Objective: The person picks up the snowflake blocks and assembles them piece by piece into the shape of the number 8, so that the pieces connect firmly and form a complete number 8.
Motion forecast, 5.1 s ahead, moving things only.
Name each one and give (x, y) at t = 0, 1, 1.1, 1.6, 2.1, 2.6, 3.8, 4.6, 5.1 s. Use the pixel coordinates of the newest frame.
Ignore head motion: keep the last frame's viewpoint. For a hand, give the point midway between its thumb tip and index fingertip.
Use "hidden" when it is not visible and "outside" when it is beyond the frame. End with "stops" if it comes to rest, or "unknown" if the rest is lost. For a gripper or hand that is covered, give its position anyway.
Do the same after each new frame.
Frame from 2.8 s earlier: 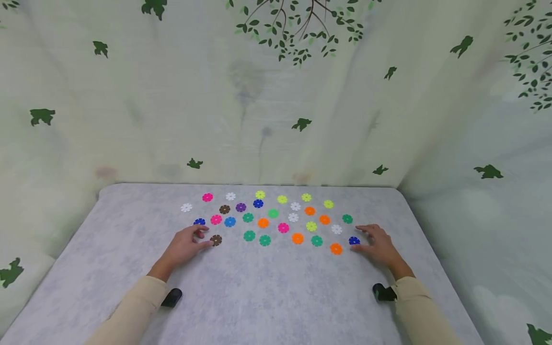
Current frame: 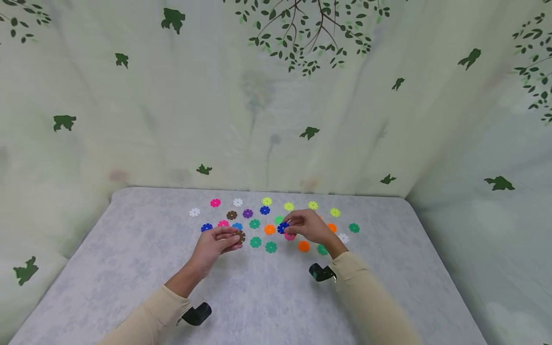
brown snowflake block: (241, 237) (245, 237) (245, 237) (245, 239) (249, 242) (250, 249) hidden (245, 270) hidden
dark blue snowflake block: (283, 228) (251, 229) (250, 230) (251, 231) (254, 235) (254, 243) (249, 259) stops
green snowflake block: (322, 250) (322, 250) (322, 250) (322, 250) (322, 250) (322, 250) (322, 250) (322, 246) (274, 244)
left hand: (230, 234) (234, 233) (235, 233) (236, 235) (241, 237) (243, 244) (244, 258) stops
right hand: (275, 228) (246, 227) (245, 228) (244, 230) (248, 233) (249, 241) (314, 246) (314, 247) (268, 241)

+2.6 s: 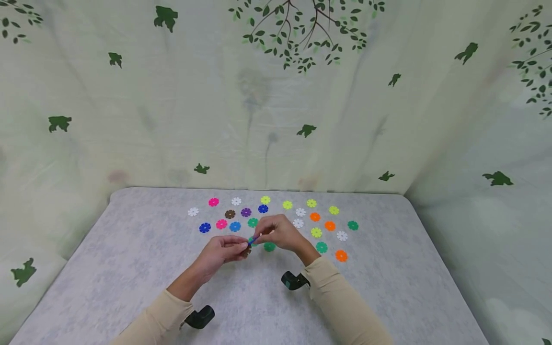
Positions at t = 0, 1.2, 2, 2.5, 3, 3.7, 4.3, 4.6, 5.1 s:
brown snowflake block: (247, 248) hidden (243, 270) hidden hidden hidden hidden (244, 273) (243, 272)
dark blue snowflake block: (251, 242) (247, 258) (246, 257) (247, 257) (246, 257) (245, 259) (246, 257) (245, 262) (244, 261)
green snowflake block: (322, 247) (322, 247) (319, 244) (271, 242) (249, 248) (247, 250) stops
left hand: (240, 243) (241, 257) (240, 257) (240, 257) (239, 256) (238, 257) (240, 255) (238, 253) (237, 252)
right hand: (246, 240) (312, 244) (312, 245) (266, 240) (243, 244) (240, 247) (242, 247) (243, 248) (294, 237)

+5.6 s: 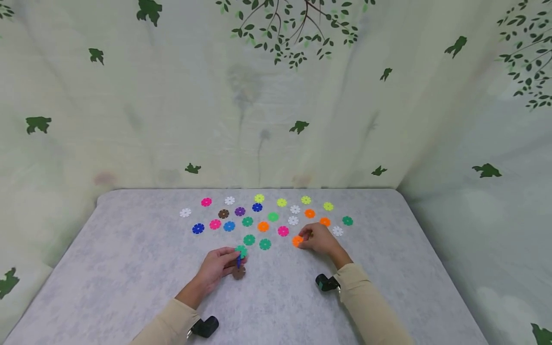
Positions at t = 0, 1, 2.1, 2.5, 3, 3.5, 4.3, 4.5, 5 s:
brown snowflake block: (239, 273) (239, 273) (233, 275) (237, 276) (243, 283) (251, 283) stops
dark blue snowflake block: (239, 262) (239, 263) (235, 263) (239, 265) (242, 272) (247, 274) stops
green snowflake block: (241, 252) (242, 252) (240, 256) (243, 257) (244, 263) (244, 266) stops
orange snowflake block: (298, 241) (249, 244) (244, 247) (247, 247) (248, 252) (247, 254) stops
green snowflake block: (265, 244) (265, 244) (265, 244) (265, 244) (265, 244) (265, 244) (260, 242) (251, 244) (247, 246)
right hand: (291, 242) (242, 243) (238, 246) (240, 246) (241, 250) (255, 242) (251, 239) (244, 239) (237, 242)

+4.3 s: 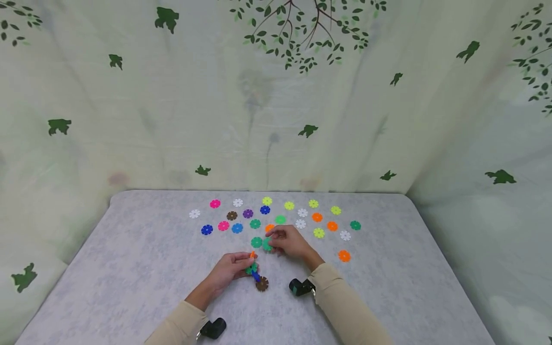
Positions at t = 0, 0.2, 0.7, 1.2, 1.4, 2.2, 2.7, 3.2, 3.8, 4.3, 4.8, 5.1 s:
green snowflake block: (267, 244) (259, 246) (255, 248) (253, 247) (252, 248) (255, 252) stops
orange snowflake block: (345, 256) (345, 256) (345, 256) (345, 256) (345, 256) (345, 256) (345, 256) (344, 255) (285, 244) (258, 245) stops
right hand: (258, 241) (252, 241) (245, 244) (245, 243) (244, 244) (249, 247) (321, 242) (336, 254) (277, 242) (254, 244) stops

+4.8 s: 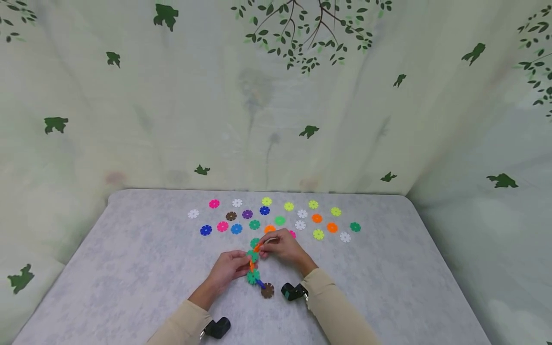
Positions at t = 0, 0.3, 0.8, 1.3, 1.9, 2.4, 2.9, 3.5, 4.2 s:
brown snowflake block: (267, 290) (267, 290) (266, 293) (271, 303) (283, 288) (284, 288) (285, 288) (281, 292) (280, 291)
dark blue snowflake block: (260, 284) (260, 284) (259, 285) (263, 297) (274, 287) (274, 287) (276, 287) (272, 291) (272, 290)
green snowflake block: (254, 277) (253, 277) (253, 279) (256, 290) (264, 285) stops
orange snowflake block: (252, 266) (251, 267) (253, 269) (255, 279) stops
green snowflake block: (253, 256) (253, 257) (256, 259) (255, 269) stops
orange snowflake block: (258, 247) (256, 249) (259, 250) (261, 259) (255, 259) stops
yellow snowflake block: (318, 234) (318, 234) (318, 234) (318, 234) (318, 234) (319, 235) (315, 234) (267, 242) (259, 250)
right hand: (251, 247) (250, 248) (252, 249) (253, 258) (307, 232) (311, 234) (307, 232) (260, 238) (249, 245)

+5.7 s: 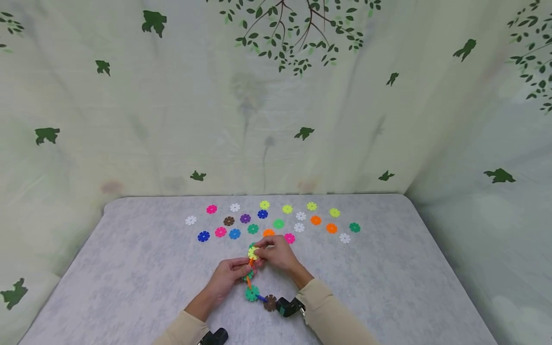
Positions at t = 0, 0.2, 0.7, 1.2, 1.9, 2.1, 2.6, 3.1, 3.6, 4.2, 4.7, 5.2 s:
brown snowflake block: (270, 303) (273, 300) (290, 284) stops
dark blue snowflake block: (261, 298) (264, 296) (280, 287) stops
green snowflake block: (252, 293) (255, 293) (270, 288) stops
orange snowflake block: (249, 284) (251, 283) (262, 283) stops
orange snowflake block: (252, 263) (251, 263) (254, 266) (252, 274) stops
pink snowflake block: (290, 239) (290, 239) (290, 239) (288, 240) (285, 242) (273, 246) (257, 251) stops
right hand: (246, 250) (246, 249) (244, 253) (268, 240) (276, 242) (264, 245) (250, 251) (252, 253) (252, 252) stops

